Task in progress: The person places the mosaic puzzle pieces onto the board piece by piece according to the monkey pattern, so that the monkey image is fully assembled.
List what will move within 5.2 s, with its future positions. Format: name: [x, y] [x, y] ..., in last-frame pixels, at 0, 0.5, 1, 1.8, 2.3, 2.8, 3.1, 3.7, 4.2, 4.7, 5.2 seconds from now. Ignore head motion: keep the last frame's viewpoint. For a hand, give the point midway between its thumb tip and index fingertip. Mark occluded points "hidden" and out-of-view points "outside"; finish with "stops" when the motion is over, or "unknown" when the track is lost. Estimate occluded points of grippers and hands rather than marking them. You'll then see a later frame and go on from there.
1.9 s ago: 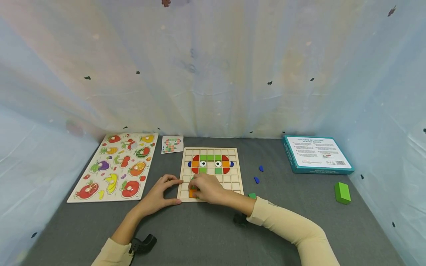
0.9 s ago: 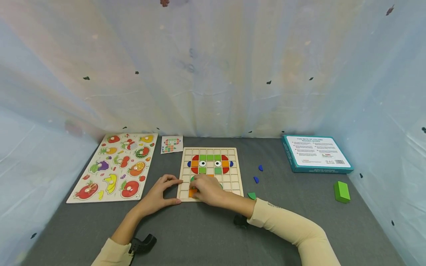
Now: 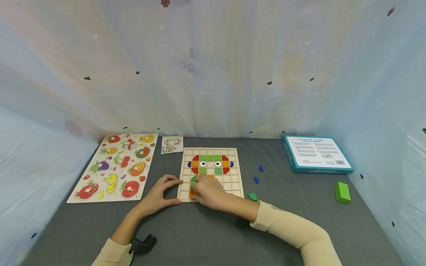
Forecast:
green quarter-circle tile: [252, 197] [252, 196] [251, 195] [183, 192] stops
right hand: [189, 196] [242, 192] [246, 198] [178, 194] [178, 195] [179, 197] [179, 197] [184, 200] [184, 213] [184, 215] [199, 197]

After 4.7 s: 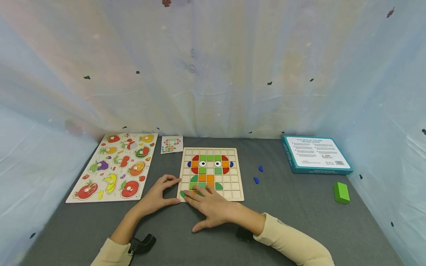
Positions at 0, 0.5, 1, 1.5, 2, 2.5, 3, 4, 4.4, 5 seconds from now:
blue semicircle tile: [256, 180] [256, 180] [257, 179] [255, 180] [255, 181] [255, 181] [255, 182] [186, 188] [187, 186] [184, 185]
right hand: [184, 215] [199, 197] [250, 181] [252, 183] [253, 184] [254, 184] [251, 183] [180, 186] [184, 186] [181, 197]

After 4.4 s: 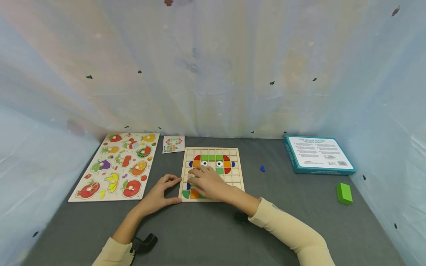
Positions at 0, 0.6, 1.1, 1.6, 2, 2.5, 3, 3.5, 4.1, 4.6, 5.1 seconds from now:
blue semicircle tile: [263, 168] [263, 168] [263, 168] [263, 168] [263, 167] [265, 170] [235, 173] [199, 177] [195, 176] [187, 176] hidden
right hand: [186, 185] [182, 196] [178, 199] [218, 172] [258, 169] [262, 172] [245, 168] [201, 172] [192, 178] [186, 178] [187, 178]

